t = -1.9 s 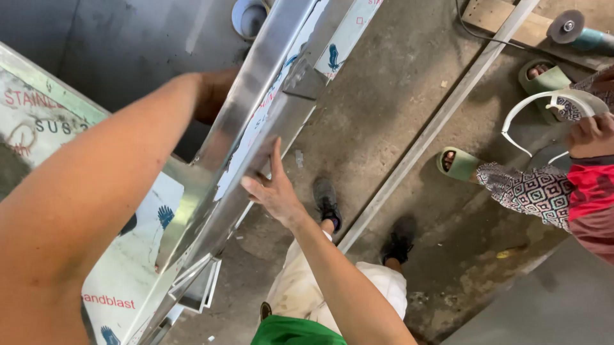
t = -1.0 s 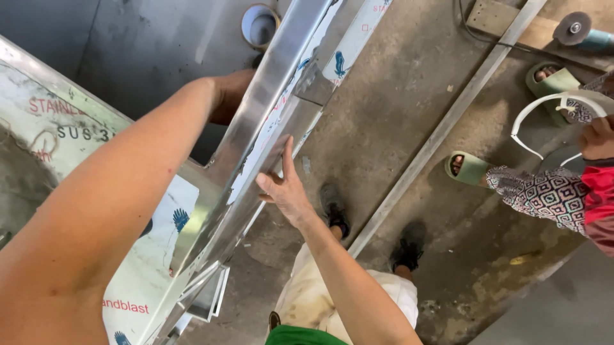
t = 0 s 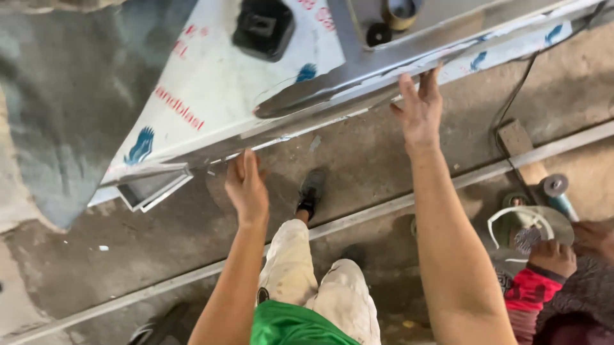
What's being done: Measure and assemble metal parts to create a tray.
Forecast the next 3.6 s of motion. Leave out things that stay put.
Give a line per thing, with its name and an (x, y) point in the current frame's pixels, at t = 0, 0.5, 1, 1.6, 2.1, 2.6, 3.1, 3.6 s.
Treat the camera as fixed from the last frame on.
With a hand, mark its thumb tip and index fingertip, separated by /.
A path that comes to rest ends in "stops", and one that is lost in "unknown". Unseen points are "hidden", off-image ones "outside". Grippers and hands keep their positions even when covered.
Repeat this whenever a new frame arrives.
shallow stainless steel tray: (336, 113) (320, 112) (331, 105) (336, 138) (297, 233) outside outside hidden
left hand: (247, 153)/(253, 162) (246, 151)/(253, 154) (270, 143)/(258, 126) (322, 169)/(319, 150) (276, 284)/(270, 277) outside outside unknown
right hand: (404, 76)/(438, 60) (398, 73)/(430, 55) (415, 70)/(418, 61) (375, 133)/(368, 141) (353, 260)/(347, 246) (399, 330)/(402, 331) (209, 317)/(219, 313) (19, 316)/(34, 303)

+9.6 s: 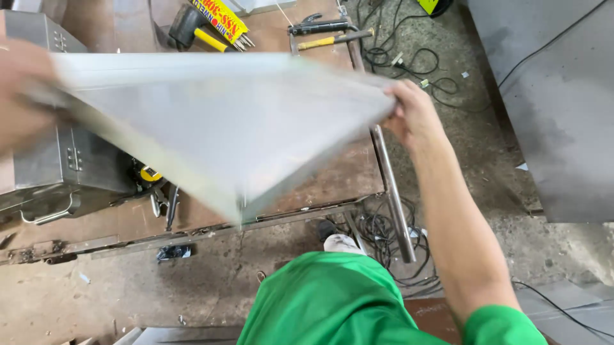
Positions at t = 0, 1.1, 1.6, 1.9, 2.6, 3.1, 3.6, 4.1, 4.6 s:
shallow stainless steel tray: (225, 120) (310, 138) (303, 136) (304, 134) (293, 124) (290, 120) stops
rubber mallet with yellow and black handle: (211, 40) (211, 40) (211, 40) (211, 40) (211, 40) (210, 32) (241, 13) (253, 26) (246, 45)
left hand: (103, 117)/(118, 96) (227, 167)/(223, 172) (217, 154)/(212, 152) (217, 153)/(212, 152) (271, 121)/(253, 113) (278, 104)/(260, 98) stops
right hand: (385, 94)/(386, 88) (400, 120)/(405, 122) (390, 119)/(389, 120) (391, 120)/(392, 123) (336, 92)/(339, 87) (241, 67)/(245, 52) (267, 47)/(274, 46) (286, 54)/(291, 47) (278, 65)/(284, 58)

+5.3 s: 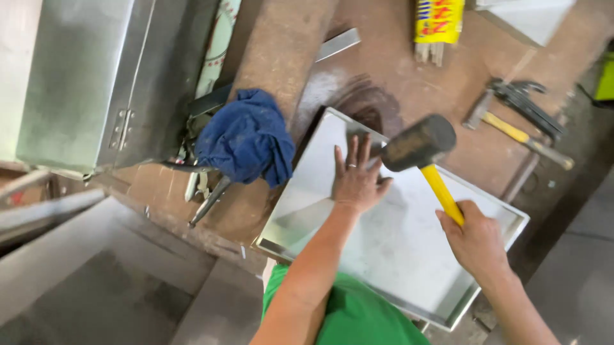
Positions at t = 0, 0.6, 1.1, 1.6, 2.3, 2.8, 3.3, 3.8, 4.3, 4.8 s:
shallow stainless steel tray: (389, 218) (402, 238) (431, 247) (429, 249) (429, 252) (419, 241) (394, 221) (378, 237) (368, 233) (373, 233)
rubber mallet with yellow and black handle: (438, 187) outside (520, 267) (526, 317) outside outside (481, 327) (372, 241) (273, 216) (266, 265)
left hand: (388, 180)/(383, 151) (464, 271)/(477, 241) (455, 266)/(474, 236) (455, 267)/(471, 235) (457, 265)/(476, 235) (457, 265)/(472, 234) (363, 297)/(346, 280) (355, 237)/(336, 213) (349, 237)/(326, 213) (355, 236)/(334, 210)
right hand: (440, 214)/(455, 210) outside (532, 292)/(546, 284) (525, 331)/(540, 321) outside outside outside/(490, 330) (401, 269)/(386, 238) (306, 224)/(280, 208) (308, 262)/(270, 248)

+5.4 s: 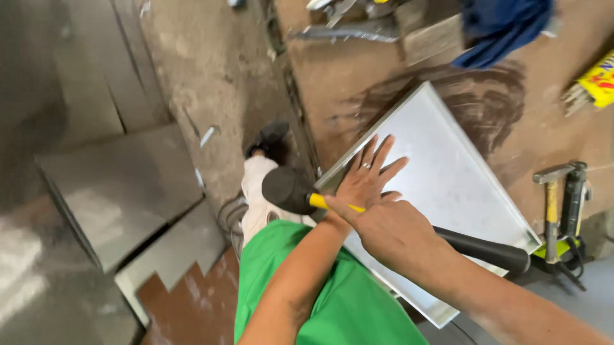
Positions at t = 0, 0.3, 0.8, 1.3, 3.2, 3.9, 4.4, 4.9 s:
shallow stainless steel tray: (427, 201) (440, 208) (491, 193) (477, 213) (415, 202) (407, 213) (425, 217) (579, 260)
rubber mallet with yellow and black handle: (331, 204) (454, 200) outside (588, 14) stops
flat rectangular stainless steel sheet: (120, 194) (120, 194) (120, 194) (120, 194) (120, 194) (130, 241) outside outside
left hand: (399, 196)/(405, 157) (407, 185)/(411, 149) (438, 158)/(450, 121) (426, 167)/(437, 130) (363, 198)/(387, 200) (344, 237)/(379, 220) (364, 257)/(381, 231) (457, 344)/(429, 307)
right hand: (377, 225)/(325, 194) (443, 222)/(446, 224) (585, 53)/(574, 62) (516, 175)/(526, 176) (99, 211)/(66, 229) (94, 330)/(81, 321) outside unknown

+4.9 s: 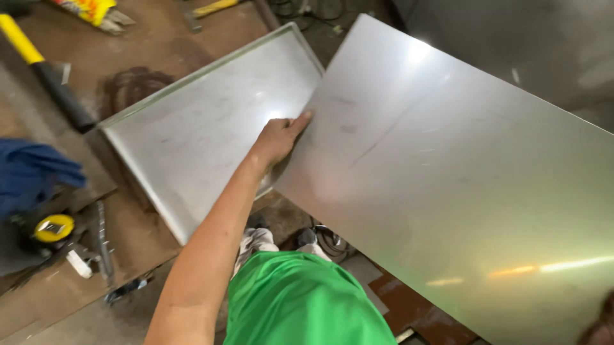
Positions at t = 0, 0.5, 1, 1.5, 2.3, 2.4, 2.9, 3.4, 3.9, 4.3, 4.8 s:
flat rectangular stainless steel sheet: (451, 192) (265, 163) (237, 133) (234, 133) (248, 130) (245, 131) (245, 130) (244, 124) (244, 120) (254, 118) (247, 124)
left hand: (308, 119)/(298, 132) (151, 209)/(169, 233) (137, 192)/(157, 216) (144, 196)/(148, 217) (147, 194)/(146, 213) (141, 194)/(150, 213) (142, 189)/(156, 209) (150, 189)/(153, 212) (152, 204)/(151, 212) (162, 202)/(159, 210) (151, 208)/(151, 213)

